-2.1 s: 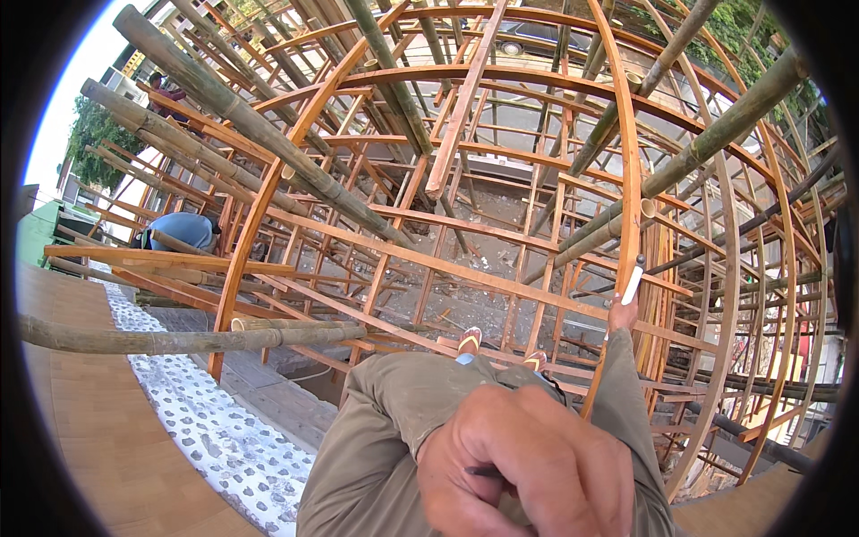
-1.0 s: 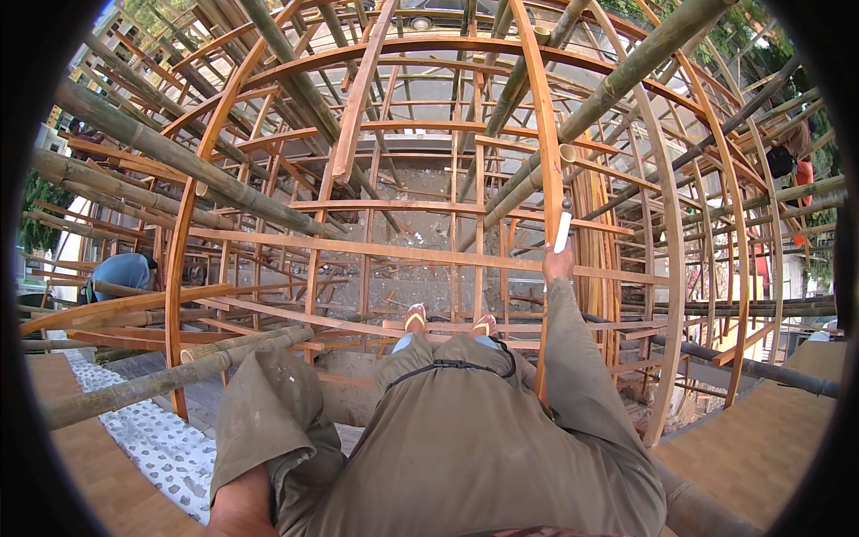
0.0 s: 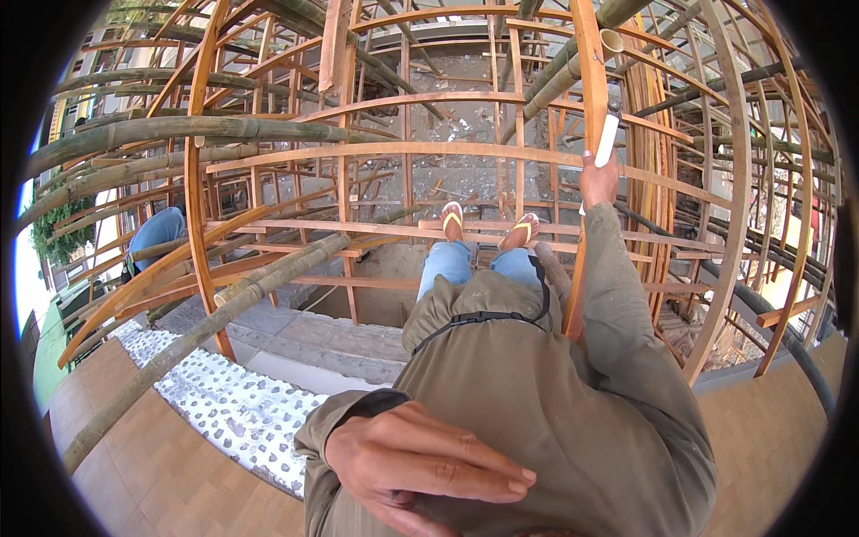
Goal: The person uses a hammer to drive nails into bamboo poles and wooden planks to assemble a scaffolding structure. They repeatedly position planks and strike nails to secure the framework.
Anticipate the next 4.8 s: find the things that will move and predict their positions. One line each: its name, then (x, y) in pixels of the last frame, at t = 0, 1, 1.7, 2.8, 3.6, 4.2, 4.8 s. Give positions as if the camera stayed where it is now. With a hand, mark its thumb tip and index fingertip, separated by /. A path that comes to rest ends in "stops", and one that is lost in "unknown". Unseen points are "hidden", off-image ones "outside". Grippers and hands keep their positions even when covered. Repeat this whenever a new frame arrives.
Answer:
white-handled hammer: (608, 137) (618, 144) (615, 152) (590, 49) outside (610, 16) (599, 19)
left hand: outside/(509, 496) (303, 456)/(322, 456) (355, 178)/(362, 178) (436, 13)/(435, 18) outside outside outside
right hand: (588, 154)/(603, 147) (598, 157)/(610, 153) (596, 167)/(611, 158) (564, 55)/(572, 63) outside/(594, 5) (586, 10)/(599, 21) (579, 12)/(598, 23)

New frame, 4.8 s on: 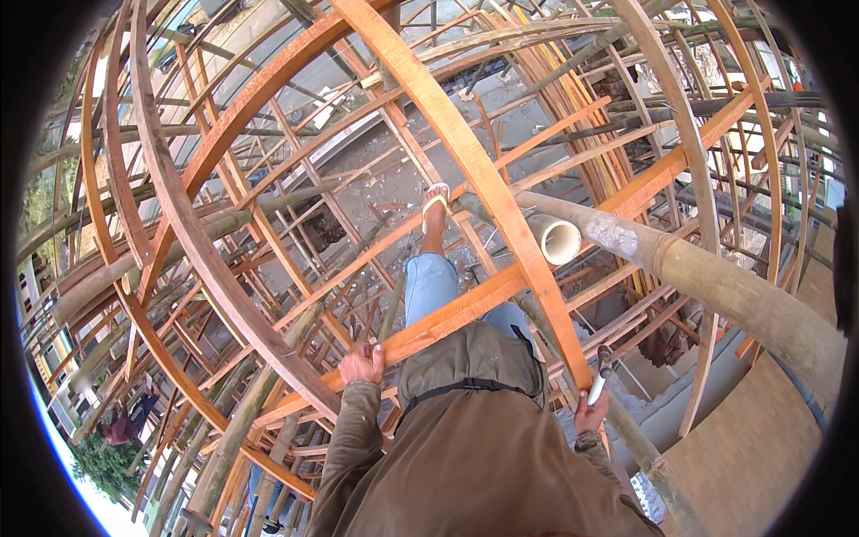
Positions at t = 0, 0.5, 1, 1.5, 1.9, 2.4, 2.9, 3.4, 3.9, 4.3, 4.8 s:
white-handled hammer: (599, 380) (592, 358) (597, 350) (589, 338) (642, 320) (645, 302) (636, 315) (597, 311) (584, 317) (577, 313) (573, 311)
left hand: (379, 346)/(368, 354) (373, 355)/(362, 359) (379, 360)/(368, 362) (380, 347)/(368, 354) (389, 338)/(376, 346) (393, 337)/(379, 340) (391, 332)/(378, 334) (386, 328)/(371, 325) (379, 310)/(366, 316) unknown
right hand: (584, 392)/(598, 383) (573, 367)/(590, 360) (575, 350)/(578, 350) (570, 342)/(572, 343) (640, 307)/(630, 314) (630, 289)/(627, 293) (619, 318)/(620, 320) (578, 322)/(582, 320) (567, 333)/(572, 328) (560, 332)/(567, 324) (558, 335)/(564, 332)

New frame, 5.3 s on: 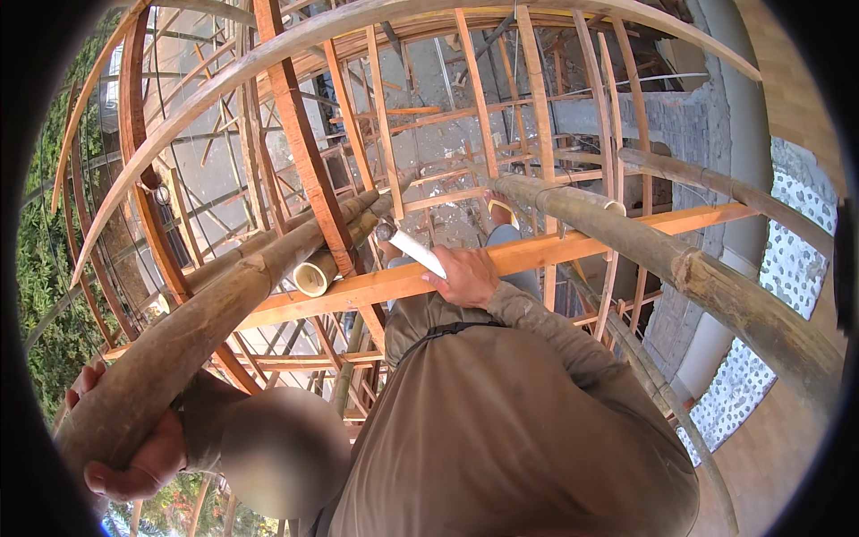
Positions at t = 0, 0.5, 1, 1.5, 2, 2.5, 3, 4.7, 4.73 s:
white-handled hammer: (416, 251) (416, 255) (419, 235) (428, 218) (430, 213) (434, 210) (432, 210) (284, 334) (292, 346)
metal nail: hidden hidden hidden hidden (228, 306) (310, 305) (314, 298) hidden hidden
left hand: (87, 463)/(69, 386) (99, 473)/(73, 406) unknown
right hand: (427, 277)/(440, 262) (426, 280)/(439, 265) (429, 265)/(439, 249) (435, 248)/(447, 233) (436, 242)/(447, 228) (441, 239)/(449, 226) (443, 240)/(448, 224) (315, 326)/(301, 313) (308, 339)/(293, 325)

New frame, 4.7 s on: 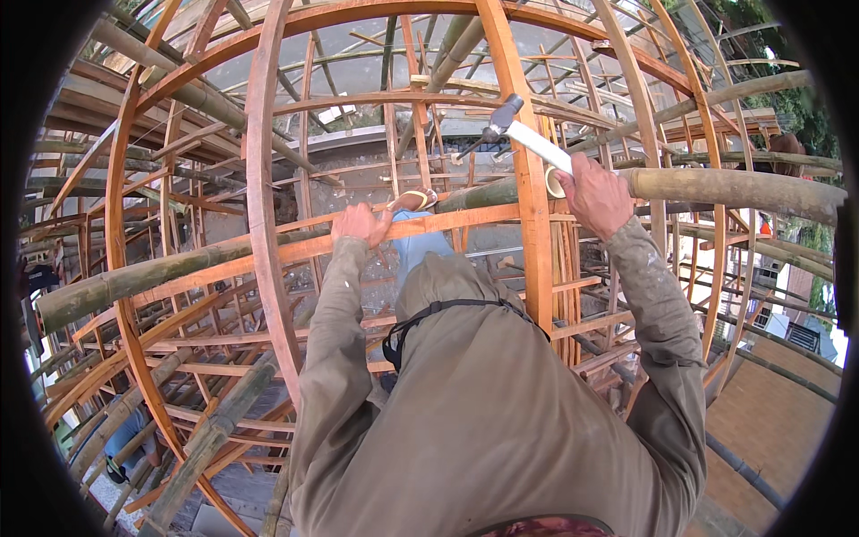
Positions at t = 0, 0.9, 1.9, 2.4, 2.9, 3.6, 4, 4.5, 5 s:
white-handled hammer: (538, 145) (524, 188) (511, 159) (519, 145) (510, 155) (434, 215) (448, 203) (433, 185) (447, 151)
left hand: (388, 211)/(366, 217) (389, 204)/(369, 211) (380, 200)/(364, 207) (364, 203)/(351, 210) stops
right hand: (557, 174)/(576, 171) (538, 204)/(561, 201) (529, 173)/(548, 162) (545, 162)/(542, 132) (537, 171)/(538, 143) (486, 222)/(473, 195) (492, 207)/(501, 183) (484, 193)/(487, 164) (481, 157)/(495, 142)

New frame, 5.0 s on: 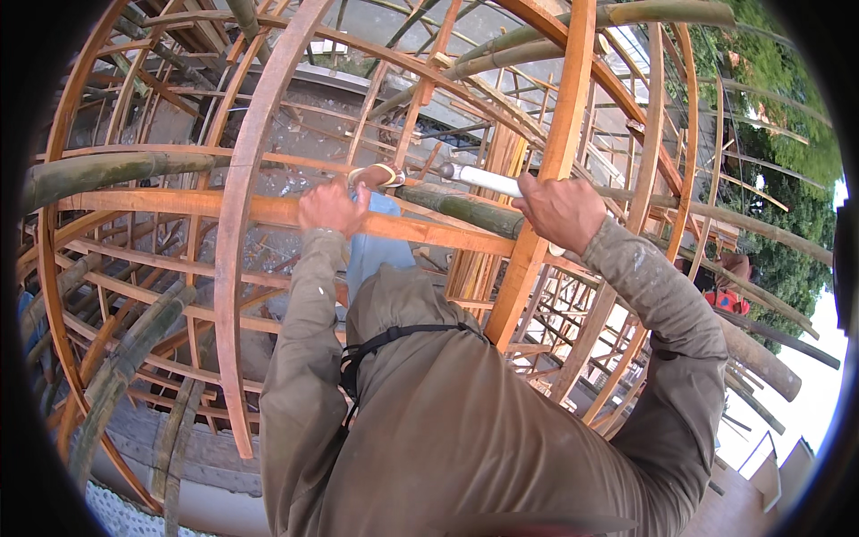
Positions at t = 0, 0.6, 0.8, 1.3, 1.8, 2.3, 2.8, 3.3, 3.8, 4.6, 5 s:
white-handled hammer: (487, 180) (521, 200) (466, 155) (449, 145) (452, 161) (503, 180) (524, 199) (518, 197) (518, 193) (607, 220) (608, 251)
left hand: (361, 188)/(340, 191) (363, 188)/(342, 193) (361, 186)/(340, 191) (363, 188)/(341, 191) (360, 185)/(341, 190) (362, 185)/(342, 191) (362, 186)/(342, 192) (367, 186)/(346, 190) (366, 185)/(346, 191) (354, 186)/(332, 189) (342, 185)/(318, 189)
right hand: (521, 205)/(538, 196) (540, 202)/(556, 194) (512, 177)/(525, 165) (507, 173)/(523, 163) (509, 181)/(527, 168) (531, 191)/(546, 184) (545, 211)/(561, 201) (532, 205)/(548, 186) (547, 197)/(563, 194) (601, 249)/(592, 257) (606, 256)/(610, 247)

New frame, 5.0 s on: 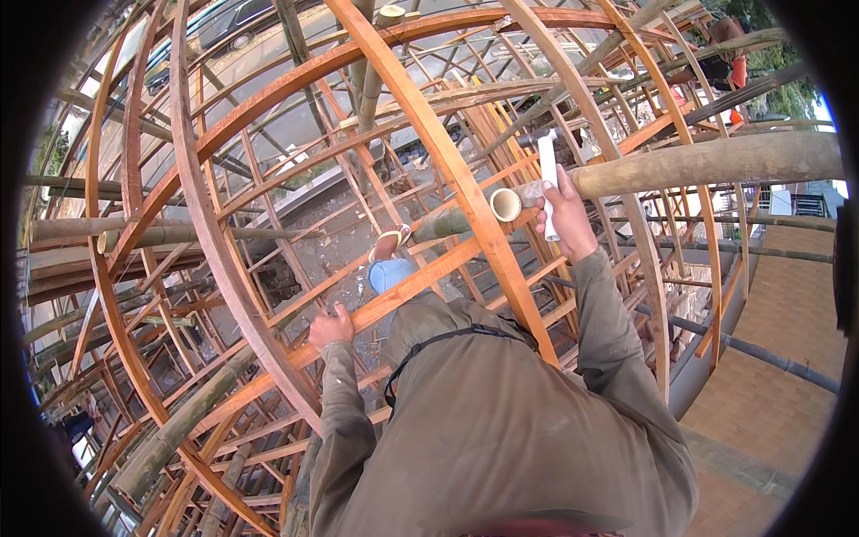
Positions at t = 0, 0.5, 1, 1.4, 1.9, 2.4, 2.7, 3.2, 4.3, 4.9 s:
white-handled hammer: (549, 175) (521, 187) (512, 205) (526, 191) (523, 169) (452, 250) (456, 259) (445, 255) (436, 248) (426, 252)
right hand: (546, 185)/(553, 165) (522, 199)/(528, 183) (514, 213)/(518, 199) (529, 199)/(533, 185) (515, 213)/(526, 180) (483, 272)/(486, 256) (459, 261)/(448, 277) (443, 254)/(437, 258) (420, 274)/(422, 275) (405, 266)/(409, 267)

